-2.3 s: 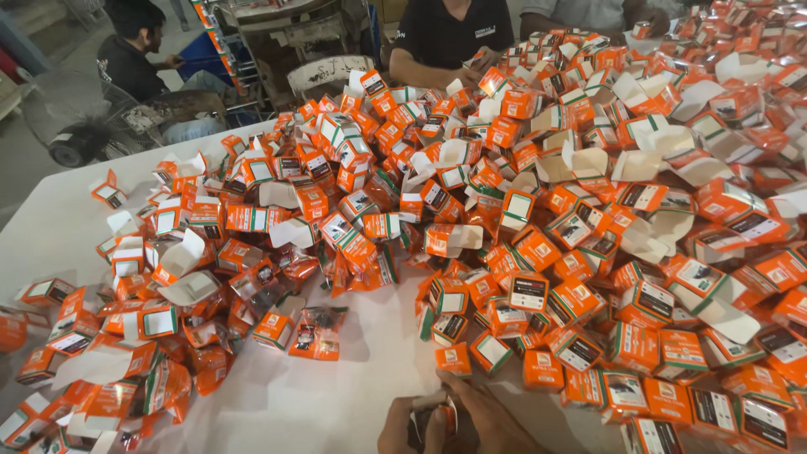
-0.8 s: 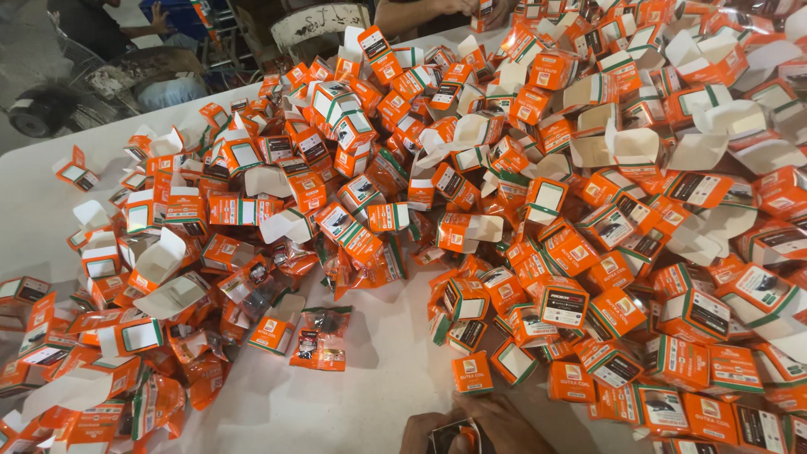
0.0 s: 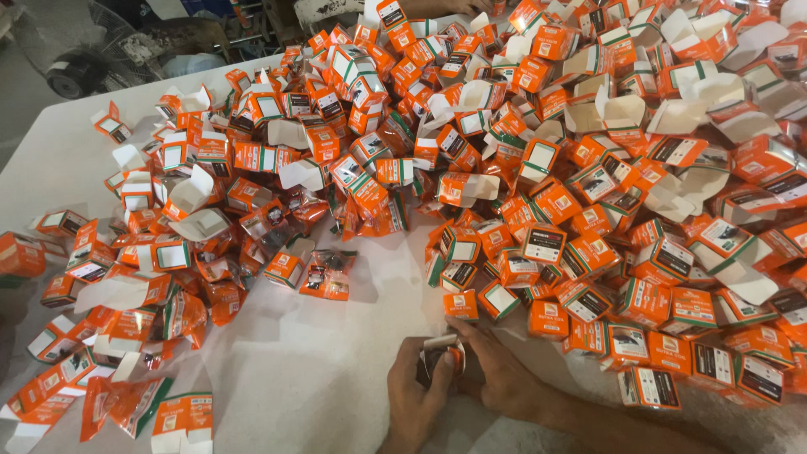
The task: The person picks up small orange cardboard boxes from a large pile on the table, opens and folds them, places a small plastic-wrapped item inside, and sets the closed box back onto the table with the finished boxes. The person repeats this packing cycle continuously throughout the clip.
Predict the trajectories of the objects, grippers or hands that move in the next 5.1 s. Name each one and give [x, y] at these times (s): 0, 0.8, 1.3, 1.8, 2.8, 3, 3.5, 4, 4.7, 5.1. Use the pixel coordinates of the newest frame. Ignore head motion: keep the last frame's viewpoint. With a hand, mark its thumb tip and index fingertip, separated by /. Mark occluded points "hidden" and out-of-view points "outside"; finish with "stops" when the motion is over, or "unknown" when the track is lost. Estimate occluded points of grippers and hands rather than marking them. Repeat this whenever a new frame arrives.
small orange cardboard box: [443, 359] [477, 415] [479, 421] [480, 414] [730, 251] [760, 265] stops
small orange cardboard box: [286, 266] [286, 266] [286, 266] [286, 266] [286, 266] [286, 266] [364, 313] [517, 379] [530, 390] [531, 428]
item in orange and clear plastic wrapper: [328, 274] [328, 274] [328, 274] [328, 274] [328, 274] [328, 274] [328, 274] [328, 274] [328, 274] [388, 287]
left hand: [447, 356]/[439, 346] outside/[498, 424] [495, 446]/[493, 421] outside [482, 441]/[465, 412] [467, 408]/[453, 387] [364, 324]/[336, 292] [498, 410]/[514, 368] [521, 421]/[535, 394] [438, 361]/[441, 324]
right hand: [456, 385]/[455, 320] outside/[513, 446] outside/[515, 445] outside/[518, 440] outside/[544, 428] [528, 451]/[516, 408] [535, 423]/[528, 381] [526, 410]/[518, 372] [541, 438]/[561, 383] outside/[524, 409]

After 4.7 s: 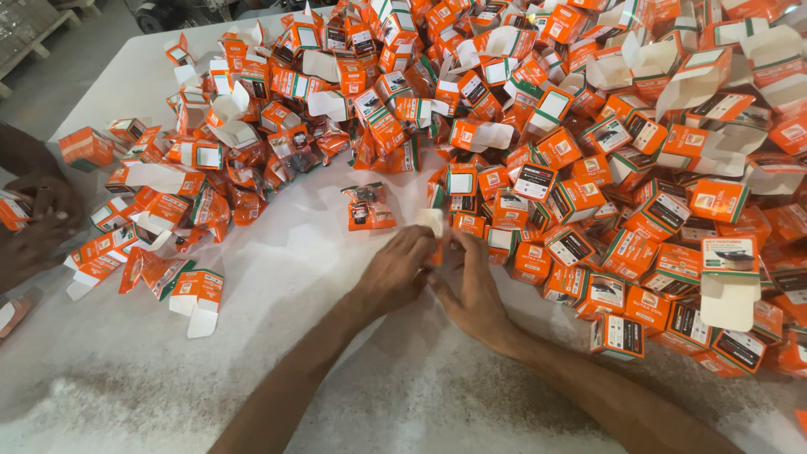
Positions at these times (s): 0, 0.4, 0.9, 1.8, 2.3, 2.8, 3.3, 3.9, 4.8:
small orange cardboard box: [431, 242] [427, 273] [418, 277] [407, 277] [402, 284] [397, 289] [404, 293] [411, 293] [527, 201]
item in orange and clear plastic wrapper: [368, 207] [379, 216] [376, 269] [401, 292] [389, 293] [377, 299] hidden hidden hidden
small orange cardboard box: hidden hidden hidden hidden hidden hidden [362, 146] [362, 146] [382, 125]
left hand: [424, 273]/[435, 245] [367, 220]/[370, 184] [385, 263]/[369, 255] [406, 291]/[407, 274] [397, 286]/[389, 285] [363, 288]/[383, 284] [395, 317]/[395, 293] [402, 325]/[394, 309] [394, 150]/[372, 108]
right hand: [434, 284]/[456, 234] [419, 300]/[423, 257] [422, 303]/[425, 264] [410, 316]/[408, 266] [395, 320]/[400, 264] [403, 314]/[390, 283] [401, 314]/[408, 281] [409, 321]/[397, 303] [427, 279]/[430, 240]

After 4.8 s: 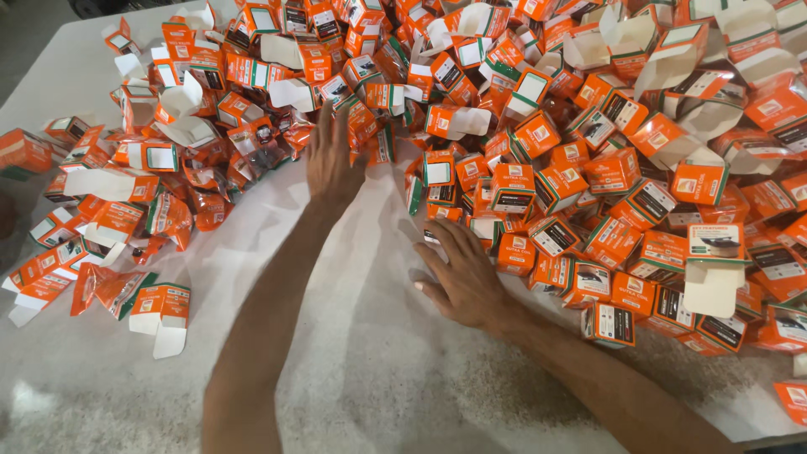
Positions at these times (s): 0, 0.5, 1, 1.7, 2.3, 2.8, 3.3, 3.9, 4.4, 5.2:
small orange cardboard box: [357, 120] [339, 169] [429, 268] [419, 292] [411, 292] [396, 289] [394, 291] [403, 296] [405, 292] [410, 282]
item in orange and clear plastic wrapper: hidden hidden [323, 189] [362, 287] [398, 301] [392, 297] [386, 303] hidden hidden hidden
small orange cardboard box: [335, 92] [367, 158] [394, 213] stops
left hand: [372, 146]/[344, 100] [330, 171]/[322, 140] [377, 262]/[365, 228] [354, 303]/[361, 267] [406, 322]/[402, 301] [387, 291]/[384, 286] [364, 296]/[384, 296] [396, 322]/[397, 301] [393, 317]/[389, 303] [388, 331]/[383, 308]
right hand: [417, 286]/[419, 244] [423, 296]/[425, 257] [420, 295]/[444, 228] [423, 326]/[424, 261] [401, 332]/[405, 277] [397, 332]/[402, 271] [403, 331]/[386, 295] [404, 329]/[411, 288] [413, 322]/[400, 299] [417, 320]/[383, 298]

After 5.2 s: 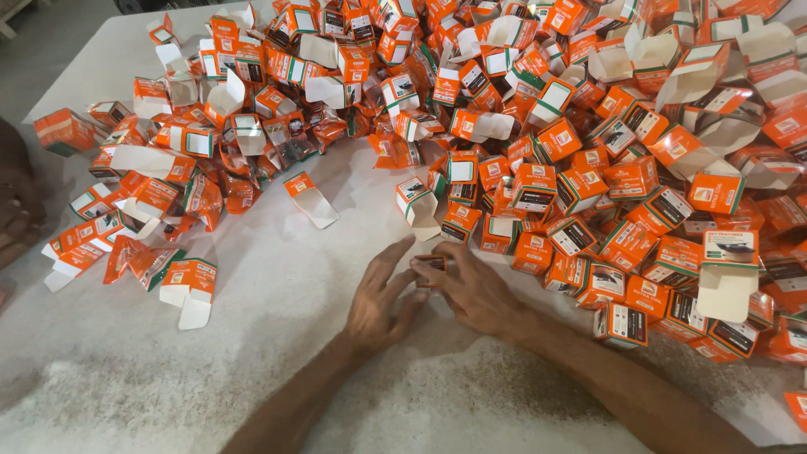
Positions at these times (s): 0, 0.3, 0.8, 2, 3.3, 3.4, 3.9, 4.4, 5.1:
small orange cardboard box: [431, 266] [603, 141] [625, 143] stops
small orange cardboard box: [400, 93] [400, 93] [400, 93] [419, 273] [422, 272] [421, 270] [415, 267] [415, 273] [424, 281]
item in orange and clear plastic wrapper: [395, 151] [395, 151] [395, 151] [404, 156] [418, 272] [421, 276] [413, 270] [415, 277] hidden
left hand: [421, 293]/[419, 271] [420, 277]/[417, 250] [398, 124]/[388, 85] [419, 153]/[419, 113] [438, 284]/[442, 260] [439, 277]/[439, 263] [417, 264]/[417, 256] [397, 264]/[410, 260] [421, 294]/[424, 268]
right hand: [446, 290]/[418, 264] [451, 229]/[456, 189] [425, 258]/[429, 219] [426, 285]/[423, 243] [444, 296]/[436, 256] [443, 298]/[436, 256] [428, 300]/[431, 247] [423, 302]/[419, 266] [423, 296]/[439, 261]

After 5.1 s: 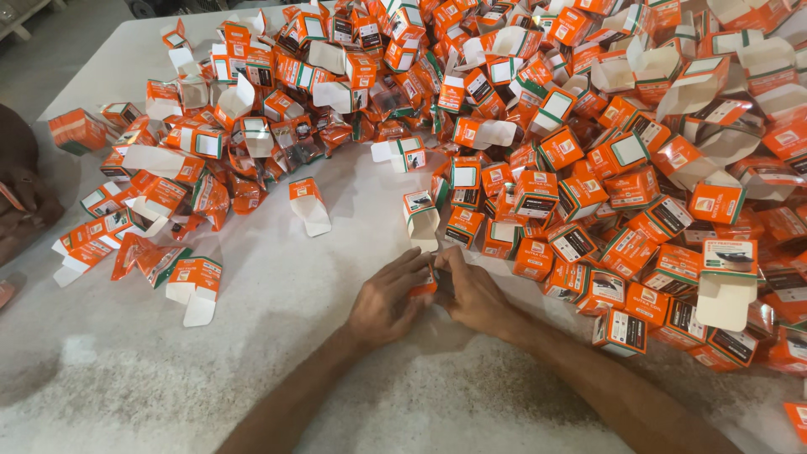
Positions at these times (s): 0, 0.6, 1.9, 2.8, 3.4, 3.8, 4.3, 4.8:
small orange cardboard box: [425, 282] [426, 277] [589, 154] stops
small orange cardboard box: [420, 213] [420, 213] [435, 274] [430, 282] [431, 271] [428, 277] stops
item in orange and clear plastic wrapper: [440, 189] [440, 189] [443, 185] [413, 269] [440, 273] [432, 275] [432, 274] hidden
left hand: [421, 295]/[426, 269] [420, 298]/[429, 280] [443, 206]/[435, 160] [420, 276]/[404, 271] [437, 295]/[445, 271] [432, 270]/[415, 243] [427, 272]/[424, 269] [425, 276]/[436, 255]
right hand: [424, 297]/[440, 263] [428, 294]/[435, 256] [448, 289]/[465, 253] [435, 309]/[437, 270] [437, 298]/[442, 259] [434, 304]/[441, 257] [435, 298]/[437, 262] [436, 299]/[444, 266]

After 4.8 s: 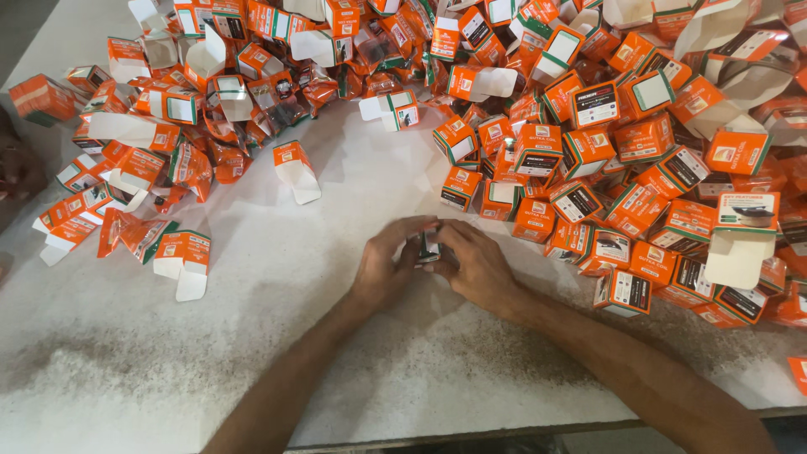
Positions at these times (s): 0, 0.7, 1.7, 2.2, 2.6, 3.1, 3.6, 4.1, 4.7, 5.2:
small orange cardboard box: [295, 169] [295, 169] [422, 237] [414, 208] [409, 214] [402, 207] [419, 227] [425, 241] [425, 241] [409, 243]
item in orange and clear plastic wrapper: hidden hidden hidden hidden [381, 186] [381, 186] [381, 186] [378, 211] [424, 249] [408, 242]
left hand: [415, 245]/[426, 222] [420, 266]/[432, 254] [311, 173]/[288, 143] [170, 57]/[189, 61] [206, 82]/[195, 80] [245, 26]/[234, 14] [328, 121]/[327, 111] [386, 223]/[385, 200] [427, 261]/[422, 230] [407, 237]/[404, 238]
right hand: [428, 268]/[435, 233] [433, 262]/[438, 251] [412, 256]/[420, 199] [401, 213]/[406, 175] [396, 222]/[402, 181] [390, 210]/[394, 173] [416, 246]/[416, 203] [424, 270]/[427, 224] [426, 274]/[426, 230] [420, 277]/[424, 220]

